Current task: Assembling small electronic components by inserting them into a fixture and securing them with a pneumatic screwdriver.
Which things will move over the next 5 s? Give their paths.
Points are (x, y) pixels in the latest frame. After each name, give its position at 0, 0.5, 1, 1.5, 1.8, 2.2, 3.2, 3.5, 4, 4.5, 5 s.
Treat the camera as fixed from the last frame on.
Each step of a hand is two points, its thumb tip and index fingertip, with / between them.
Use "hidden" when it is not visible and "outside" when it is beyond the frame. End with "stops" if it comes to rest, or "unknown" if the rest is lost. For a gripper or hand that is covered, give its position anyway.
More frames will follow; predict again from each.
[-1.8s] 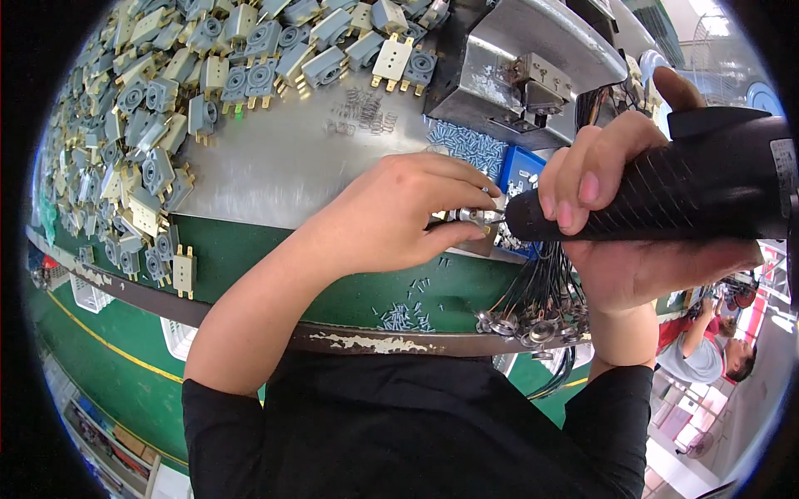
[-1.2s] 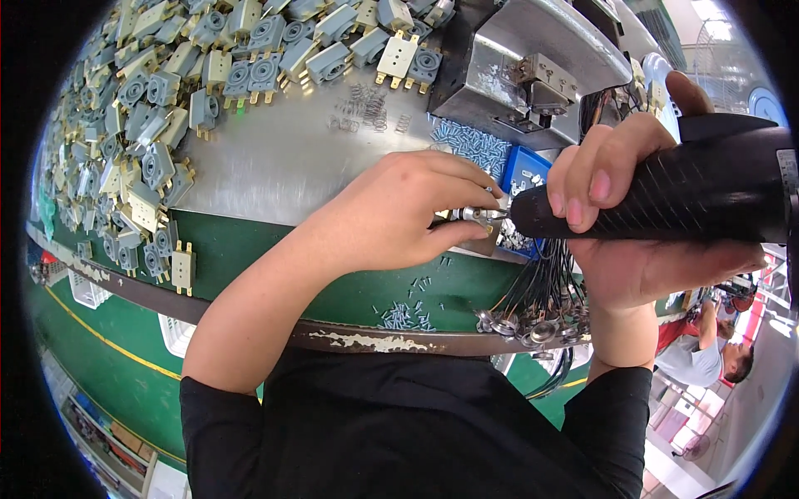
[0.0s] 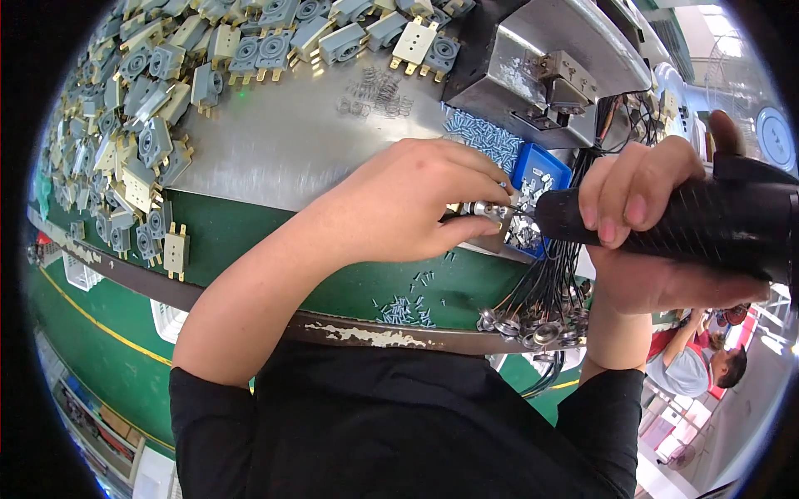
black powered screwdriver: (687, 232) (687, 222) (680, 209) (679, 209) (674, 224) (669, 252) (708, 171) (707, 172) (683, 203) (668, 201) (650, 216)

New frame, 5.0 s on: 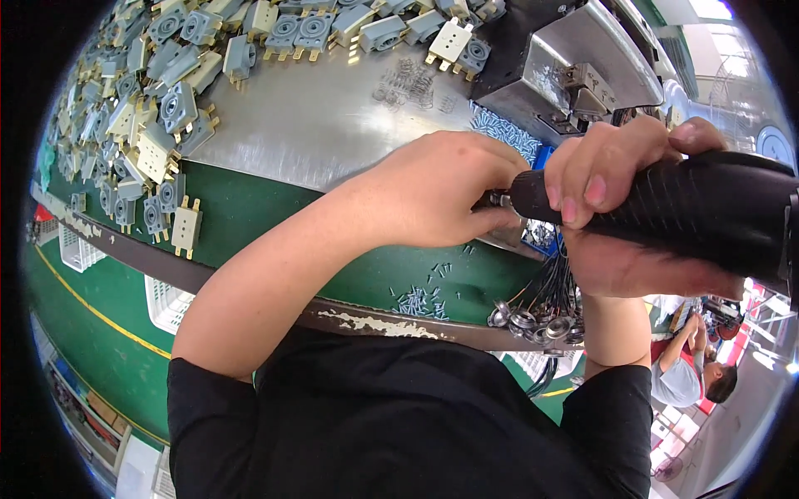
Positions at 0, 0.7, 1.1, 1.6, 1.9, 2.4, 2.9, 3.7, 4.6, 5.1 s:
black powered screwdriver: (668, 207) (704, 135) (666, 115) stops
thermostat switch assembly with metal disc and black lead: (497, 198) (505, 205) (492, 225) (498, 199) (490, 215) (684, 139) hidden hidden hidden hidden
left hand: (508, 223)/(512, 195) (502, 226)/(532, 196) (493, 243)/(510, 221) (488, 219)/(495, 172) (481, 225)/(499, 183) (479, 314)/(514, 275) (491, 331)/(520, 302) (515, 387)/(561, 335) (555, 355)/(588, 328) (559, 354)/(592, 330)
right hand: (708, 367)/(689, 120) (779, 203)/(693, 58) (632, 193)/(624, 161) (509, 242)/(531, 194) (504, 240)/(534, 217) (707, 121)/(699, 125) (721, 210)/(711, 192) (585, 191)/(589, 201) (592, 209)/(584, 195) (592, 225)/(591, 209)

